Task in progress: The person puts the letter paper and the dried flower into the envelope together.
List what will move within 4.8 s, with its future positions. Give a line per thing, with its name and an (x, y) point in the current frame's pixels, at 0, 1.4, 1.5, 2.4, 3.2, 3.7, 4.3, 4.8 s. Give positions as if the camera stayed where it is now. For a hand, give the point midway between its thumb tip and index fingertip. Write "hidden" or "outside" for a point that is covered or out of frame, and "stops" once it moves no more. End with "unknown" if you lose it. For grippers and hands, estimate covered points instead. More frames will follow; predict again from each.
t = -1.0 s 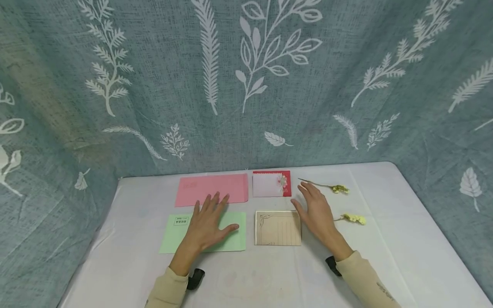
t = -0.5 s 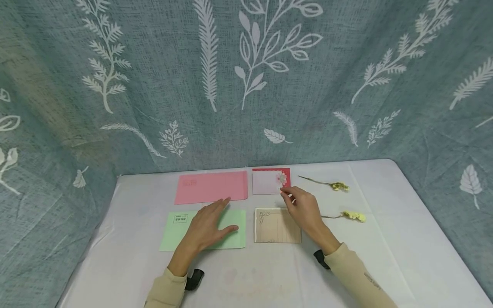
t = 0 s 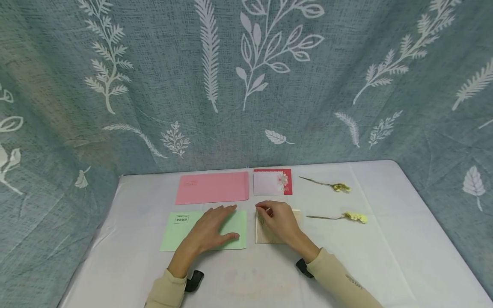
left hand: (229, 219) (232, 229) stops
right hand: (247, 206) (233, 227) (233, 227) (233, 224) (264, 208) (295, 209) (290, 219) (289, 216)

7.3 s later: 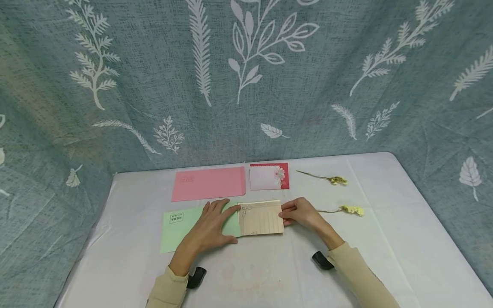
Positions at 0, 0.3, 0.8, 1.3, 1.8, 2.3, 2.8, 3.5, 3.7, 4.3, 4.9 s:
beige lined letter paper: (260, 218) (259, 218) (251, 217) (250, 218) (247, 220) (245, 223) hidden hidden hidden hidden hidden
right hand: (269, 210) (267, 210) (260, 211) (250, 215) (241, 217) (235, 219) (233, 220) (259, 206) (272, 200) (311, 192) (345, 201)

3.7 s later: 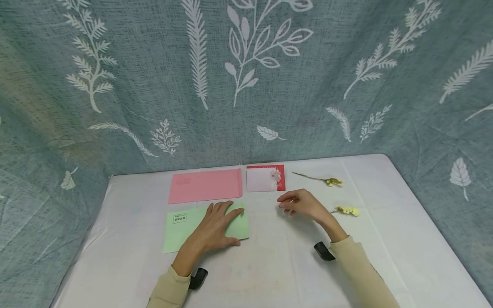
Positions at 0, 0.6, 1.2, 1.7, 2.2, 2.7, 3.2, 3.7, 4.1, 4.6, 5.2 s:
pale yellow dried flower: (342, 210) (342, 210) (342, 210) (342, 209) (336, 208) (334, 208) (323, 210) (302, 206) (288, 208) (273, 208) (258, 211)
right hand: (269, 202) (307, 193) (341, 202) (339, 210) (335, 211) (330, 210) (319, 208) (300, 204) (288, 206) (273, 208) (259, 209)

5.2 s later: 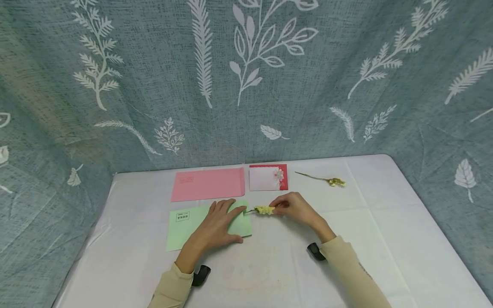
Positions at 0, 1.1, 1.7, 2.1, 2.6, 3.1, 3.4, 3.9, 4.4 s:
pale yellow dried flower: (261, 210) (249, 212) (247, 215) hidden hidden hidden hidden hidden hidden
left hand: (236, 222) (236, 221) (236, 221) (236, 222) (236, 222) (236, 221) (237, 219) (231, 186) (231, 181)
right hand: (261, 208) (248, 209) (242, 211) (235, 213) (233, 215) (243, 203) (249, 190) (240, 177) (235, 177)

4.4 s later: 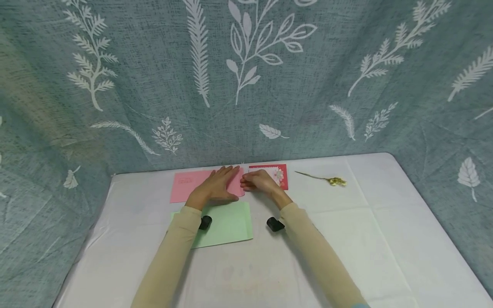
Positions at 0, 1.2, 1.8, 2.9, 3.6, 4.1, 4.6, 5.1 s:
red and white floral card: (269, 177) (269, 177) (269, 177) (267, 175) (267, 176) (263, 176) (260, 181) (260, 182)
right hand: (234, 177) (248, 173) (267, 171) (275, 172) (273, 170) (269, 172) (268, 175) (267, 177)

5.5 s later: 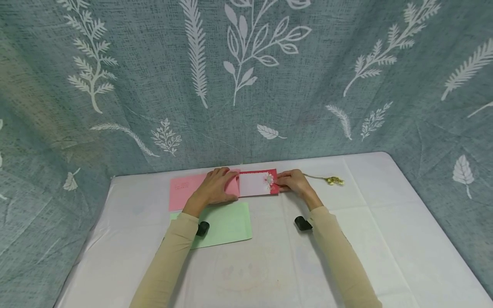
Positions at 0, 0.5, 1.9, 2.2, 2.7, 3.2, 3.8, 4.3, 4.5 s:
red and white floral card: (258, 182) (253, 183) (243, 184) (242, 184) (240, 186) hidden hidden hidden hidden
right hand: (265, 178) (260, 177) (242, 181) (237, 182) (231, 184) (230, 185) (269, 171) (304, 164) (316, 165)

